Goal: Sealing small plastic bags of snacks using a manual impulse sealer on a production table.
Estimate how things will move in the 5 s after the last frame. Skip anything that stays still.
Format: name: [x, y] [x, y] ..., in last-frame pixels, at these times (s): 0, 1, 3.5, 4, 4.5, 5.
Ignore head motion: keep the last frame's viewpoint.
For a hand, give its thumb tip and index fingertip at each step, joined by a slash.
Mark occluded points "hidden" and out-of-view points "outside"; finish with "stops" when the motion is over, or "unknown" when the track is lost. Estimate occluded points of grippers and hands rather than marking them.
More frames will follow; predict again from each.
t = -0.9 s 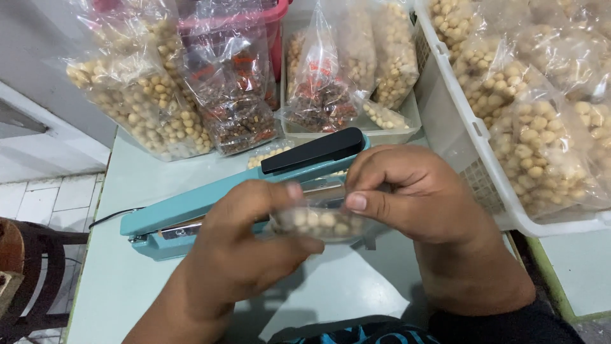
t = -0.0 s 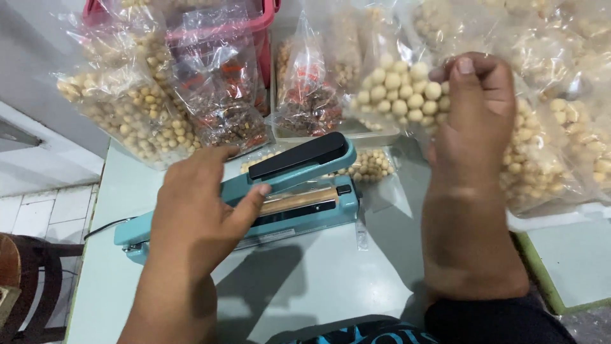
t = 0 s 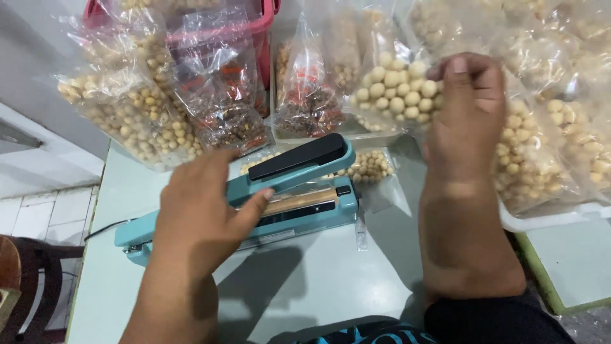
small clear bag of round snacks: [399, 88] outside hidden hidden hidden hidden
left hand: [268, 193]/[241, 156] [257, 210]/[241, 189] [222, 328]/[214, 311] [219, 332]/[212, 312] [259, 291]/[250, 253] [290, 278]/[271, 220]
right hand: [451, 65]/[447, 70] [593, 273]/[588, 235] unknown

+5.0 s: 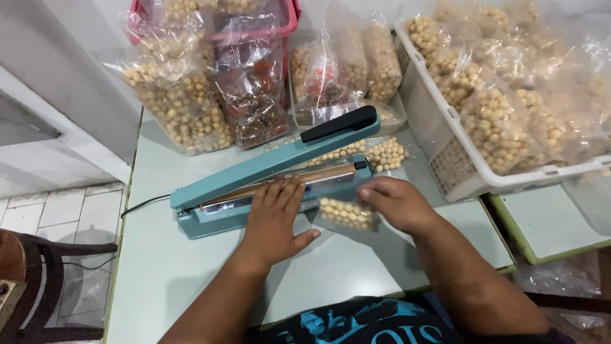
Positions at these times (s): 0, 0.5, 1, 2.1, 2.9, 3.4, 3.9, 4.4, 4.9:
teal impulse sealer with black handle: [277, 179] [277, 179] [277, 179] [277, 179] [277, 179] [271, 192] stops
small clear bag of round snacks: [347, 212] [330, 199] [330, 197] [328, 197] [324, 198] [325, 199] [328, 199] [324, 203] [324, 204]
left hand: [320, 230]/[301, 185] [314, 229]/[317, 199] [315, 223]/[316, 200] [315, 223]/[312, 196] [315, 223]/[309, 199] [312, 224]/[310, 198] [313, 224]/[309, 198] [314, 231]/[309, 198] [313, 231]/[304, 195]
right hand: [363, 190]/[359, 190] [332, 164]/[334, 163] [331, 159]/[342, 161] [342, 163]/[346, 140] [340, 159]/[348, 133] [340, 164]/[347, 144] [338, 173]/[348, 150] [333, 180]/[341, 164] [330, 184]/[336, 169]

